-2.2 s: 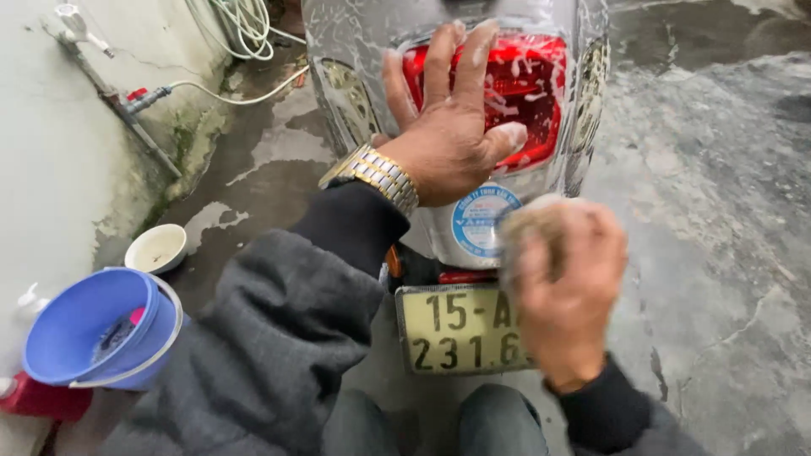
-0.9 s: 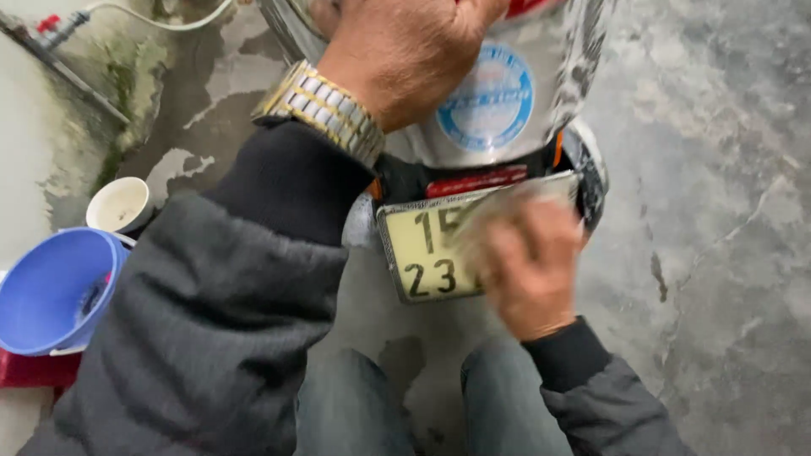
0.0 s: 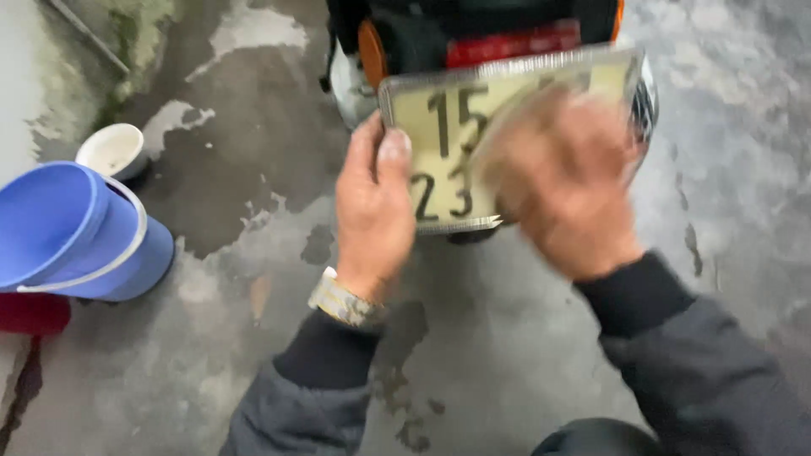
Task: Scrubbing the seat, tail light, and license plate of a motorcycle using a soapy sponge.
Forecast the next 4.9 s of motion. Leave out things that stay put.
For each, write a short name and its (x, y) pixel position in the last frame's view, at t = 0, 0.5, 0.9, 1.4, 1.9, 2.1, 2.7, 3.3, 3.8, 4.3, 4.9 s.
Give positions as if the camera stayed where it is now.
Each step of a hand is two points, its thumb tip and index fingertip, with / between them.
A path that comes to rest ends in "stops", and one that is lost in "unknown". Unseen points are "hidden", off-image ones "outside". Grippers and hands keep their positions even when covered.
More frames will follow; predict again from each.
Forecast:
soapy beige sponge: (532, 139) (465, 172) (504, 110) (508, 168) (556, 94) (483, 101) (512, 150) (474, 117) (577, 178) (603, 130) (470, 130)
left hand: (396, 136)/(386, 109) (396, 154)/(402, 131) (372, 139)/(423, 130) (370, 132)/(421, 113) (353, 141)/(389, 97) (371, 151)/(379, 98) (557, 203)/(540, 126) (512, 152)/(519, 104) (598, 179)/(671, 160) (610, 168)/(665, 133) (499, 164)/(519, 117)
right hand: (505, 156)/(523, 122) (463, 188)/(459, 158) (470, 141)/(486, 107) (477, 187)/(504, 140) (496, 130)/(537, 77) (452, 130)/(472, 87) (573, 198)/(614, 108) (633, 178)/(687, 110) (631, 184)/(655, 144) (692, 167)/(708, 133) (670, 164)/(706, 125)

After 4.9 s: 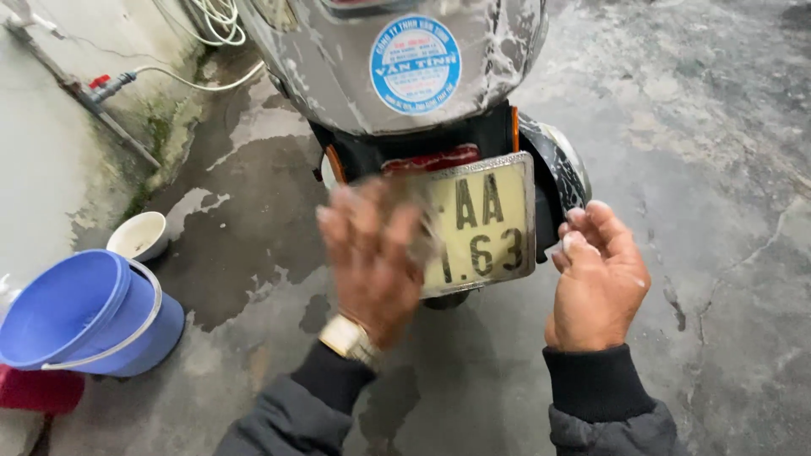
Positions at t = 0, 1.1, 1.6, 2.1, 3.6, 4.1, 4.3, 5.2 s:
soapy beige sponge: (395, 222) (447, 235) (373, 244) (380, 193) (495, 181) (438, 223) (425, 245) (453, 238)
left hand: (423, 245)/(430, 211) (457, 274)/(422, 218) (325, 262)/(336, 227) (319, 259)/(352, 231) (338, 258)/(360, 235) (352, 258)/(359, 239) (353, 256)/(358, 238) (335, 246)/(365, 229)
right hand: (568, 237)/(588, 206) (427, 291)/(466, 217) (338, 291)/(344, 235) (353, 217)/(365, 173) (493, 227)/(480, 197) (418, 235)/(427, 198) (410, 251)/(412, 218) (439, 241)/(447, 205)

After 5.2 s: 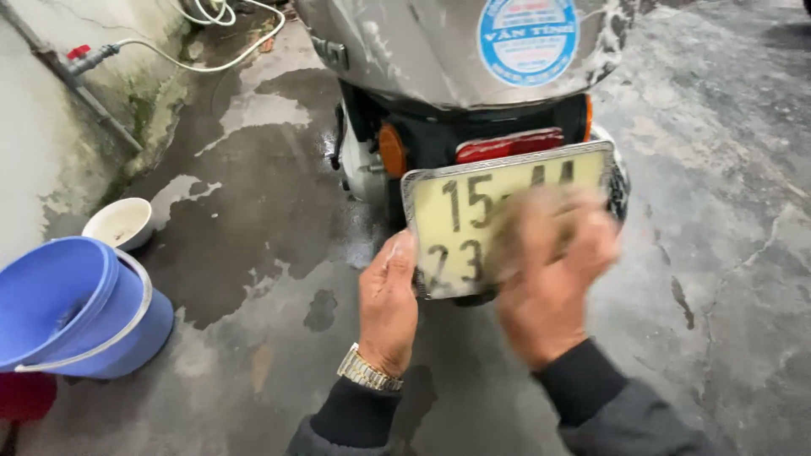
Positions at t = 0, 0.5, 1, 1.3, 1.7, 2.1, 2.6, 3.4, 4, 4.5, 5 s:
soapy beige sponge: (539, 231) (571, 181) (507, 203) (578, 167) outside outside outside outside outside outside outside
left hand: (403, 237)/(429, 220) (411, 239)/(429, 235) (406, 243)/(411, 228) (399, 137)/(378, 89) (506, 3)/outside outside (543, 6)/outside (506, 1)/outside outside outside outside
right hand: (519, 235)/(535, 195) (527, 204)/(549, 162) (486, 220)/(493, 184) (568, 174)/(580, 136) outside outside outside outside outside outside outside

